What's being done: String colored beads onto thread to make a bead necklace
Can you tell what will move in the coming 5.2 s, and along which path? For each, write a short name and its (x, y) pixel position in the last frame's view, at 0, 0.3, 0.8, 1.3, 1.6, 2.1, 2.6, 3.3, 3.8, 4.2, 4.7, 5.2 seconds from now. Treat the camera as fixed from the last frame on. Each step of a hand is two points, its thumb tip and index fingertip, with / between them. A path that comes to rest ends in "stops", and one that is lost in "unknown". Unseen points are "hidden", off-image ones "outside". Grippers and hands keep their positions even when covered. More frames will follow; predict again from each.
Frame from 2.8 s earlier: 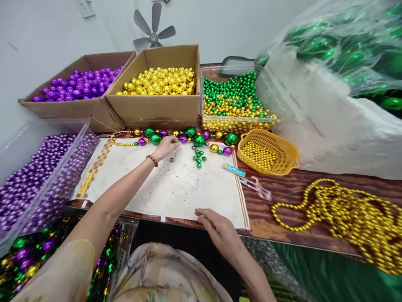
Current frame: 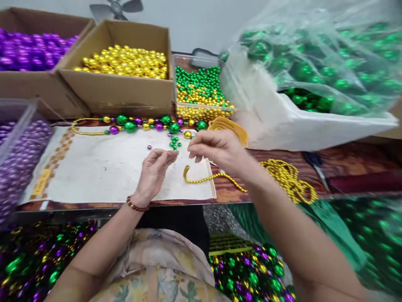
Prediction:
long gold bead strand: (276, 178) (253, 174) (251, 178) (254, 180) (251, 180) (243, 177) (247, 175) (251, 176) (253, 176) (255, 177) (249, 175) (247, 175)
white thread: (180, 153) (166, 152) (126, 173) (111, 167) (111, 164) (149, 162) (125, 170) (169, 166) (171, 163) (174, 166) (169, 161) (178, 159)
left hand: (169, 152)/(166, 155) (166, 151)/(165, 155) (160, 152)/(160, 156) (146, 149)/(145, 152) (141, 147)/(139, 150) (144, 154)/(144, 158) (162, 156)/(161, 161) (172, 163)/(170, 166) (172, 166)/(174, 165) (172, 165)/(174, 170) stops
right hand: (189, 146)/(191, 153) (169, 154)/(171, 156) (173, 158)/(175, 160) (160, 175)/(159, 178) (156, 174)/(152, 173) (156, 163)/(158, 168) (158, 167)/(160, 175) (177, 172)/(177, 176) (175, 168)/(168, 161) (178, 169)/(172, 163) (172, 161)/(171, 163) (185, 151)/(188, 156)

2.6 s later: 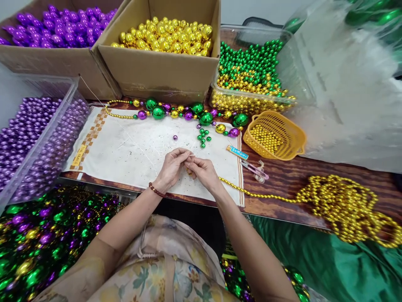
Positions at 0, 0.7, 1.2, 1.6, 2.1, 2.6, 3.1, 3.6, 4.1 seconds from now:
long gold bead strand: (330, 204) (336, 207) (340, 208) (337, 208) (331, 203) (332, 205) (355, 225) (392, 245) (387, 239)
white thread: (151, 159) (198, 163) (201, 161) (202, 163) (199, 157) (211, 158) (197, 149) (184, 143) (181, 163)
left hand: (192, 151)/(189, 156) (203, 161)/(200, 163) (202, 164)/(203, 163) (202, 162)/(203, 168) (203, 161)/(201, 167) (206, 161)/(203, 168) (199, 148)/(196, 151) (189, 135)/(185, 140) (186, 167)/(176, 165)
right hand: (185, 162)/(185, 170) (206, 172)/(205, 175) (205, 167)/(197, 157) (206, 167)/(199, 160) (202, 159)/(200, 160) (221, 149)/(223, 156) (201, 157)/(199, 147) (184, 149)/(184, 153) (189, 169)/(189, 164)

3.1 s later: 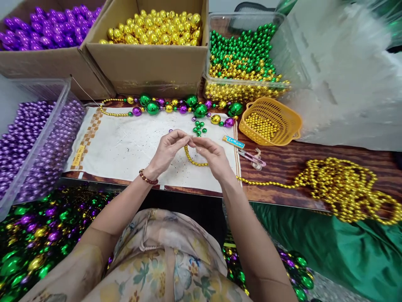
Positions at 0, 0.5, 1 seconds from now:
long gold bead strand: (330, 189) (344, 191) (345, 190)
white thread: (191, 139) (177, 133) (175, 153)
left hand: (191, 137)/(190, 141) (181, 125)/(178, 130) (179, 156)/(170, 155)
right hand: (195, 146)/(193, 137) (178, 140)/(179, 144) (185, 160)/(185, 155)

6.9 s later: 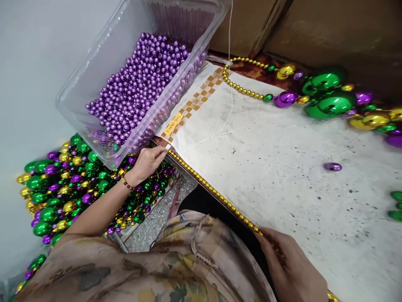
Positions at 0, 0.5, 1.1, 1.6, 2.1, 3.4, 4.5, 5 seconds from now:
long gold bead strand: (226, 201) (243, 223) outside outside hidden hidden hidden hidden
short gold bead strand: hidden hidden hidden hidden hidden (365, 196) (263, 102) (223, 109)
white thread: (223, 128) (228, 112) (220, 127) (217, 129) (236, 125) hidden hidden hidden
left hand: (166, 152)/(168, 154) (165, 151)/(167, 154) (165, 152)/(164, 151) (164, 152)/(163, 149) (211, 160)/(209, 149) outside (245, 151)/(237, 152) (196, 120)/(196, 120)
right hand: (260, 238)/(258, 229) (263, 238)/(260, 235) (262, 236)/(255, 236) (261, 235)/(256, 235) (373, 285)/(351, 272) unknown

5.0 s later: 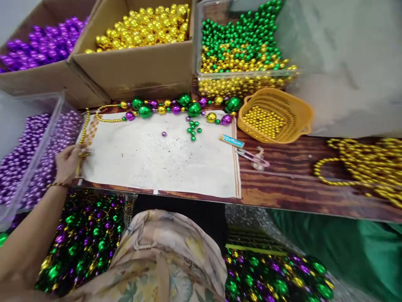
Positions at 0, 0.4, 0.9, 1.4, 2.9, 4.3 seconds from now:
pink thread snips: (254, 158) (254, 158) (249, 156) (244, 155) (284, 166) (264, 168)
white thread: hidden hidden (210, 153) (181, 157) (166, 160) (175, 163)
left hand: (82, 151)/(83, 151) (119, 168)/(121, 152) (207, 157)/(206, 161) (180, 155)/(182, 158) (162, 158)/(163, 161) (168, 160)/(169, 165)

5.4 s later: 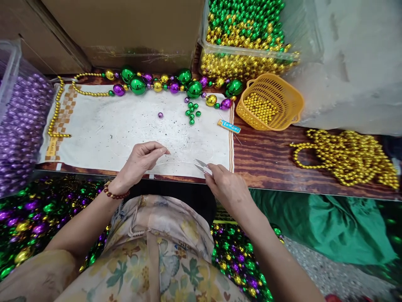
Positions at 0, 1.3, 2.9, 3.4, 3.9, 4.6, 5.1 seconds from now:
pink thread snips: (206, 169) (212, 135) stops
white thread: (176, 157) (183, 184) (174, 193) (166, 192) (156, 191) (186, 189) (193, 194)
thin wire beading needle: hidden hidden (199, 197) (175, 188) (177, 185) (180, 195) (180, 190)
left hand: (165, 148)/(168, 155) (179, 179)/(180, 187) (198, 233)/(196, 236) (177, 237)/(175, 246) (145, 180)/(152, 184) (176, 201)/(183, 201) (178, 206)/(186, 206)
right hand: (207, 173)/(206, 168) (217, 147)/(218, 150) (214, 200)/(214, 202) (103, 194)/(100, 191) (184, 188)/(181, 189) (192, 184)/(188, 184) (203, 182)/(200, 180)

